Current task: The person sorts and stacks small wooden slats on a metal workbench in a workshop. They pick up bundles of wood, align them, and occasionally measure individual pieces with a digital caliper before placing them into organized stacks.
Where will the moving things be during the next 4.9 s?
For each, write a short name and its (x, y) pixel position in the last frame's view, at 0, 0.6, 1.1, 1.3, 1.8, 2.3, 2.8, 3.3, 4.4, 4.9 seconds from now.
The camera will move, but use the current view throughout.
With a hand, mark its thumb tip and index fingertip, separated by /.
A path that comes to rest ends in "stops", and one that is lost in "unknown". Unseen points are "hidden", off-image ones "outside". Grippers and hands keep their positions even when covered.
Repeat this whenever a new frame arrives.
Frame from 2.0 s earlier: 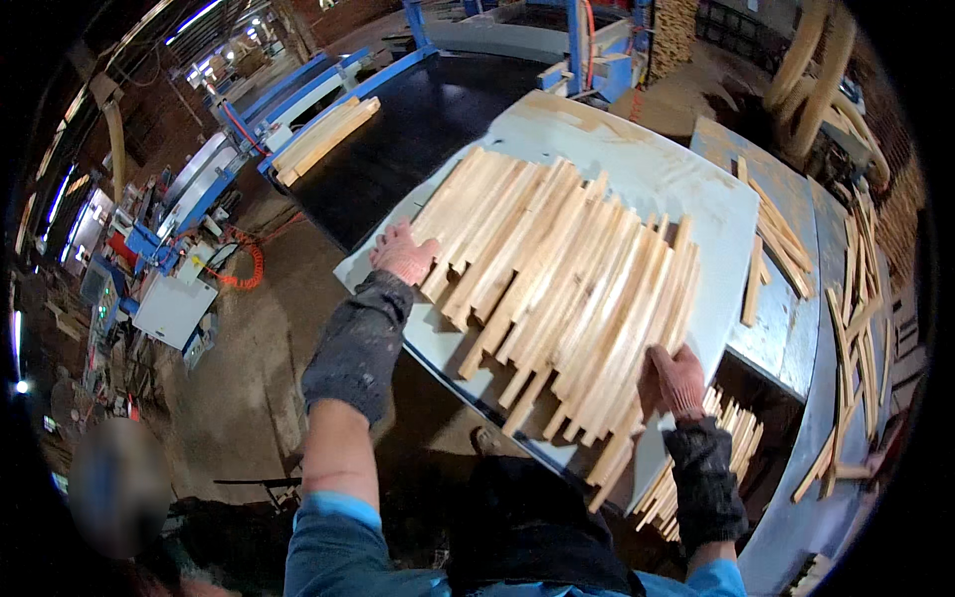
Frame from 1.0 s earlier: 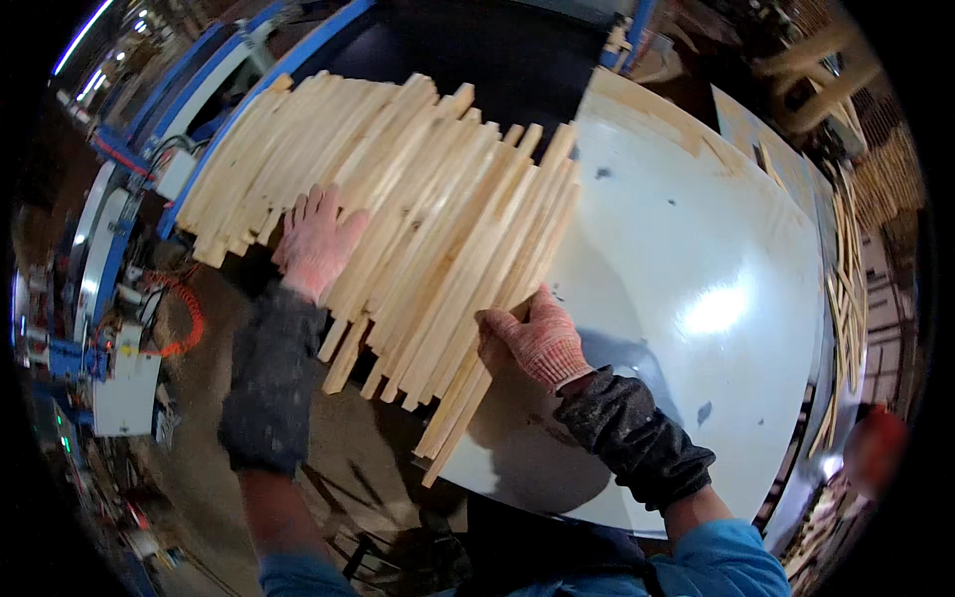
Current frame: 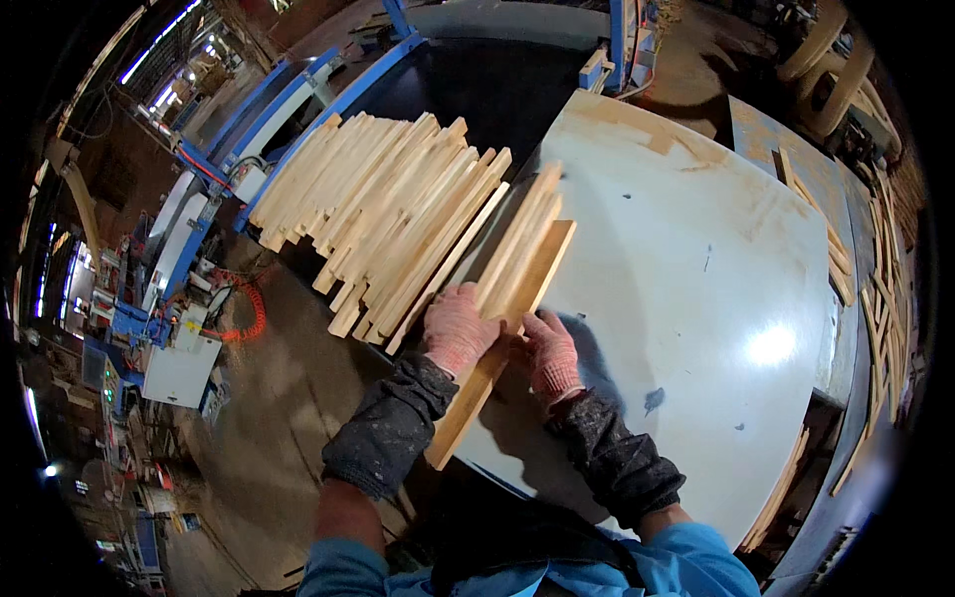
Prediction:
small bundle of long wooden slats: (504, 306) (508, 320) (515, 311) (519, 310) (503, 322) (531, 306) (550, 285) (490, 338) (420, 383) (416, 400)
left hand: (500, 321)/(467, 292) (470, 303)/(446, 275) (486, 304)/(469, 300) (509, 344)/(479, 302) (444, 304)/(425, 274) (278, 211)/(258, 204) (257, 195)/(247, 182) (260, 226)/(248, 215) (448, 437)/(425, 389) (396, 412)/(378, 369)
right hand: (528, 313)/(526, 312) (536, 329)/(553, 304) (534, 326)/(556, 303) (528, 330)/(555, 303) (507, 334)/(543, 281) (550, 328)/(558, 277) (557, 323)/(582, 278) (493, 352)/(520, 310) (528, 499)/(547, 473) (535, 504)/(548, 481)

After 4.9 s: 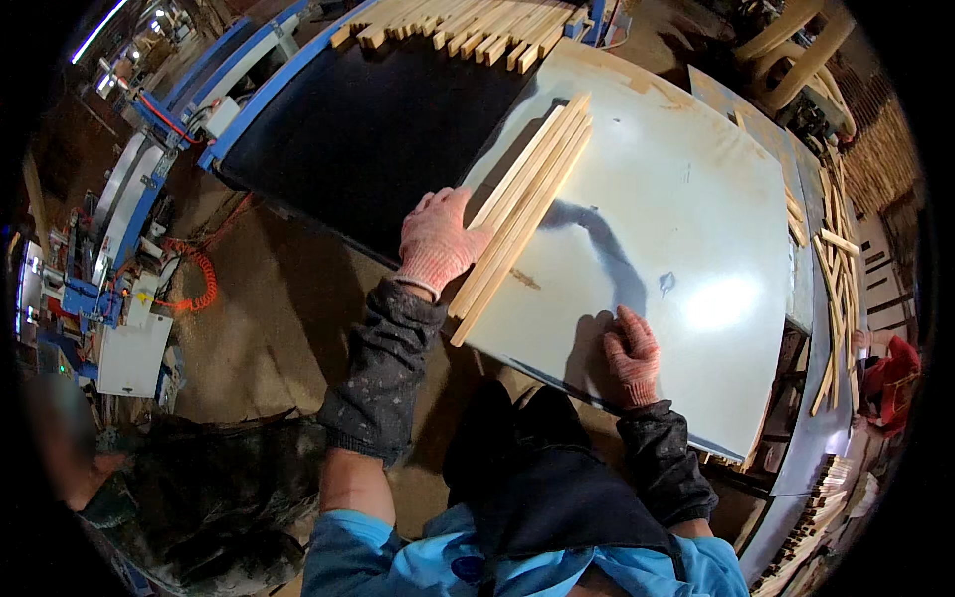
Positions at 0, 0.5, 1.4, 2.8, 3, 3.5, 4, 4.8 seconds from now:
handful of wooden slats: hidden hidden hidden (823, 489) (823, 489) (823, 489) (822, 500) (817, 513)
left hand: (488, 229)/(462, 191) (529, 222)/(513, 202) (622, 468)/(640, 447) (735, 547)/(736, 537) (747, 543)/(746, 535) (796, 526)/(799, 510) (811, 523)/(827, 500) (809, 525)/(821, 509)
right hand: (608, 338)/(617, 311) (617, 330)/(624, 305) (565, 477)/(575, 460) (694, 563)/(691, 560) (713, 556)/(710, 553) (760, 549)/(756, 547) (762, 570)/(760, 569) (767, 560)/(765, 555)

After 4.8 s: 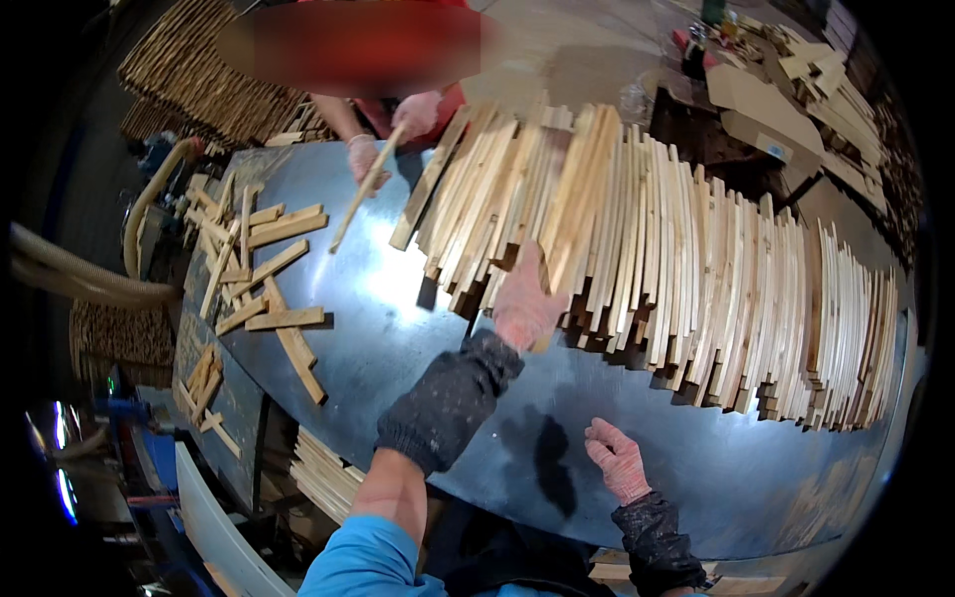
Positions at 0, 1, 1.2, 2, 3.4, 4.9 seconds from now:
handful of wooden slats: (570, 209) (329, 498) (323, 514) (334, 503) (323, 507) hidden
left hand: (560, 295)/(530, 247) (367, 536)/(341, 534) (351, 534)/(333, 537) (362, 524)/(346, 518) (369, 515)/(371, 511) (485, 219)/(456, 205)
right hand: (589, 446)/(593, 423) (423, 513)/(426, 492) (407, 524)/(412, 506) (423, 540)/(430, 525) (438, 521)/(449, 505) (710, 269)/(732, 250)

